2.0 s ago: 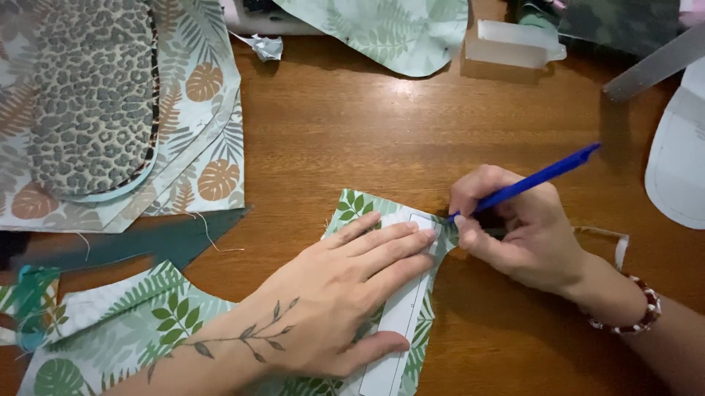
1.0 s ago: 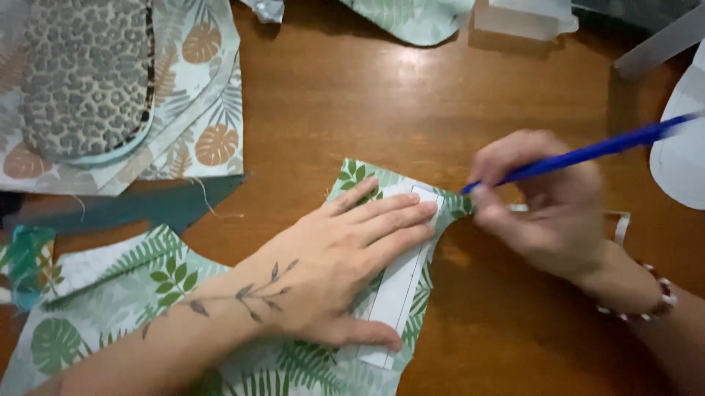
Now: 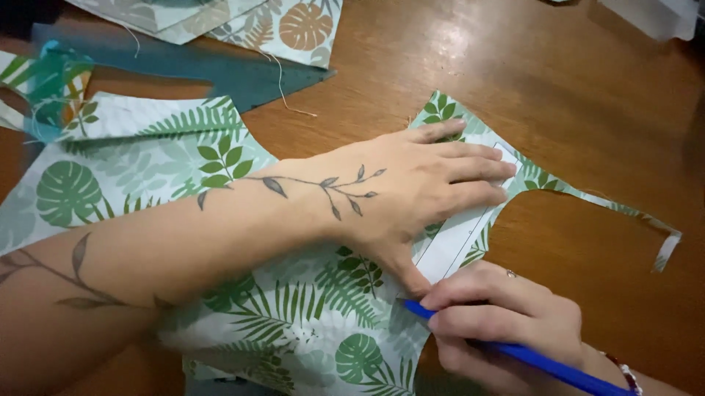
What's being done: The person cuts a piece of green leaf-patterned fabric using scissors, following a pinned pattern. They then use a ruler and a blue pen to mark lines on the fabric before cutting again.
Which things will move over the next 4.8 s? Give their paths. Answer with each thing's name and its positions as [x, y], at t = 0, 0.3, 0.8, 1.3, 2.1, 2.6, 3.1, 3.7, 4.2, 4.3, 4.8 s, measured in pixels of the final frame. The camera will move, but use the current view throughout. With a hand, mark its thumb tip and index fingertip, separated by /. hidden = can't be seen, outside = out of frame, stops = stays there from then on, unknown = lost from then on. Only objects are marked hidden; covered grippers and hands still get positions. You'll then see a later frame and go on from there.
blue pen: [523, 354] [527, 360] [527, 366] [527, 374] [546, 364] [546, 366] [544, 363] [502, 356] [444, 333] [491, 365] [524, 350]
left hand: [430, 300]/[495, 201] [425, 306]/[497, 202] [428, 311]/[500, 200] [425, 317]/[500, 200] [425, 317]/[499, 199] [424, 319]/[499, 199] [426, 319]/[499, 200] [428, 303]/[486, 201] [427, 311]/[481, 203] [430, 309]/[482, 203] [427, 321]/[485, 207]
right hand: [432, 338]/[433, 331] [433, 337]/[436, 335] [442, 340]/[449, 344] [450, 345]/[460, 350] [454, 337]/[461, 347] [453, 335]/[463, 346] [451, 335]/[465, 345] [444, 344]/[456, 335] [437, 353]/[439, 337] [439, 348]/[442, 334] [481, 355]/[485, 340]

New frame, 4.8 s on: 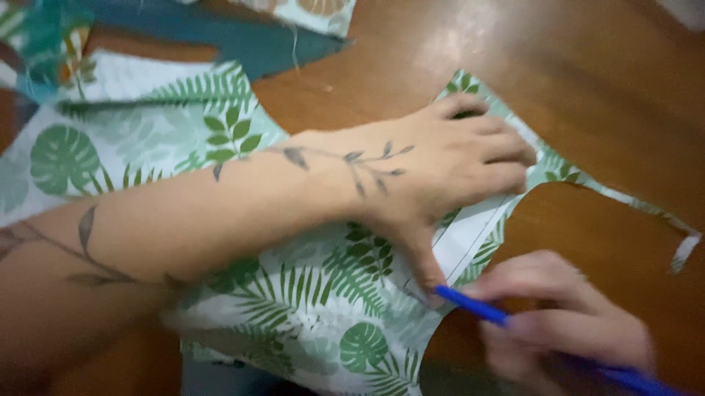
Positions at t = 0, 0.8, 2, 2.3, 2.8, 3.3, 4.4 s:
blue pen: [540, 343] [592, 251] outside outside [659, 148] [658, 149] outside
white paper pattern strip: [469, 222] outside stops
teal triangular ruler: [182, 27] outside [553, 179] [531, 176] [512, 164] [503, 168] [510, 173]
left hand: [435, 309]/[504, 194] [431, 44]/outside [529, 329]/[524, 336] [512, 352]/[497, 331] [482, 293]/[522, 284] [475, 287]/[542, 188] [489, 274]/[572, 165]
right hand: [493, 345]/[499, 331] [555, 229]/[532, 218] outside outside [589, 161]/[596, 126] [587, 161]/[595, 123] [617, 144]/[645, 131]

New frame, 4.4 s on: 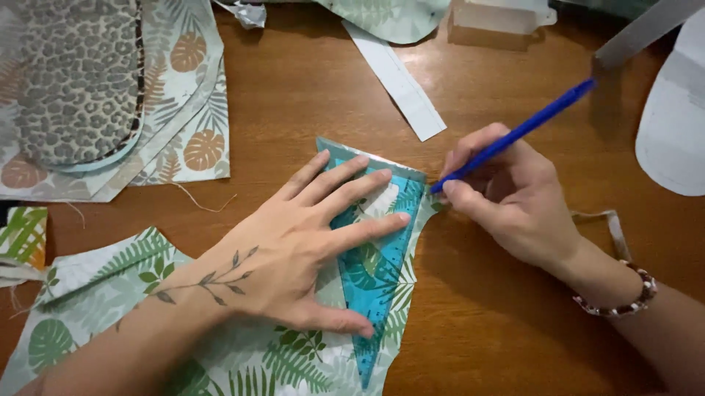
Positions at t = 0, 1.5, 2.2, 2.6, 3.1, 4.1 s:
blue pen: [515, 134] [514, 140] [481, 325] [488, 364] [546, 157] [485, 161]
teal triangular ruler: [372, 236] [373, 237] [372, 236] [372, 233] [367, 233] [333, 226]
left hand: [372, 336]/[409, 217] [374, 345]/[411, 223] [370, 342]/[410, 223] [369, 344]/[409, 223] [365, 343]/[406, 223] [336, 331]/[373, 213]
right hand: [447, 182]/[458, 166] [442, 189]/[449, 177] [407, 333]/[411, 326] [418, 341]/[409, 324] [457, 185]/[472, 172] [419, 187]/[425, 173]

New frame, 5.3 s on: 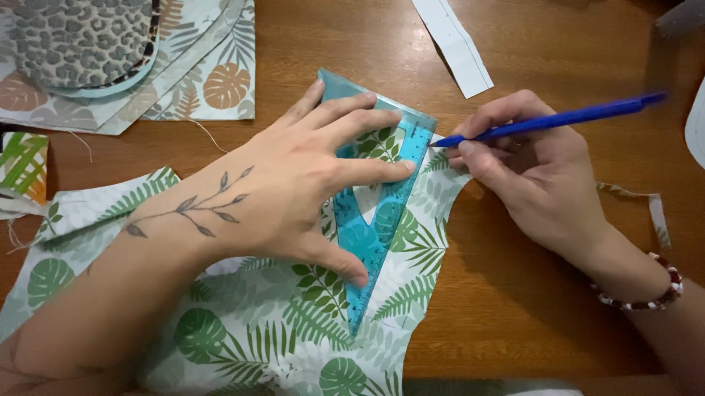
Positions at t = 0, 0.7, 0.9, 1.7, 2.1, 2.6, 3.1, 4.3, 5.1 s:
blue pen: [548, 121] [547, 121] [525, 183] [516, 195] [598, 100] [556, 40] [563, 43] [593, 42] [575, 50]
teal triangular ruler: [371, 181] [373, 183] [370, 183] [370, 182] [369, 179] [323, 53] [279, 123] stops
large green leaf-patterned fabric: [264, 303] [264, 303] [264, 303] [264, 303] [264, 303] [264, 303] [264, 303] [337, 279] [279, 291]
left hand: [364, 292]/[413, 175] [362, 297]/[413, 176] [362, 296]/[409, 175] [362, 298]/[409, 175] [360, 291]/[410, 171] [310, 147]/[326, 59] [341, 99]/[364, 61] [459, 219]/[445, 200] [443, 172]/[433, 168]
right hand: [463, 146]/[474, 134] [459, 150]/[466, 135] [435, 192]/[437, 185] [422, 207]/[425, 201] [508, 110]/[527, 94] [591, 77]/[595, 69] [603, 71]/[593, 69] [648, 78]/[654, 76] outside

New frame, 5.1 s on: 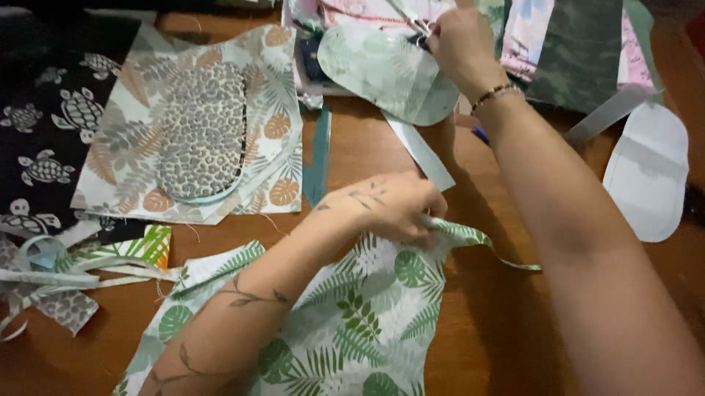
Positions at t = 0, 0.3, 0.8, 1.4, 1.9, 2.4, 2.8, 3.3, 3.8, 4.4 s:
silver metal scissors: [416, 24] [452, 109] [537, 313] [511, 375] [476, 363] [486, 368] [491, 367] [494, 365] [493, 367] [463, 365]
left hand: [425, 241]/[419, 239] [429, 237]/[412, 236] [425, 226]/[397, 206] [434, 218]/[403, 213] [426, 218]/[394, 206] [428, 217]/[395, 210] [427, 218]/[394, 209] [432, 218]/[397, 215] [429, 219]/[397, 213] [428, 220]/[394, 205]
right hand: [429, 36]/[439, 47] [465, 55]/[485, 59] [548, 368]/[577, 353] outside/[535, 382] outside/[526, 363] outside/[544, 382] outside/[554, 376] outside/[559, 376] outside/[562, 374] outside/[516, 377]

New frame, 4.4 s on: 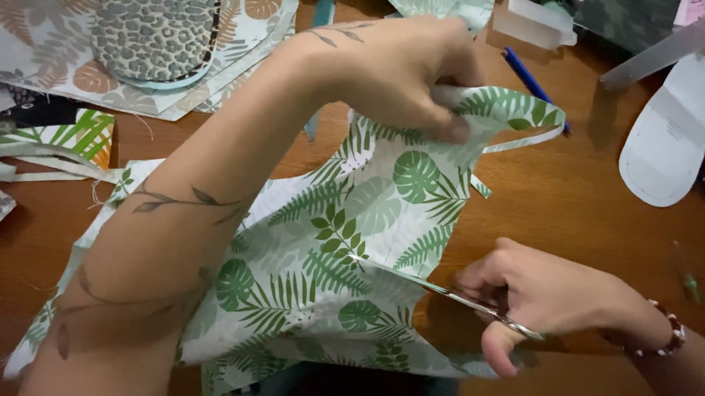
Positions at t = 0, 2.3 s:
silver metal scissors: [460, 299] [384, 314]
right hand: [486, 380]/[509, 315] [349, 364]/[363, 383]

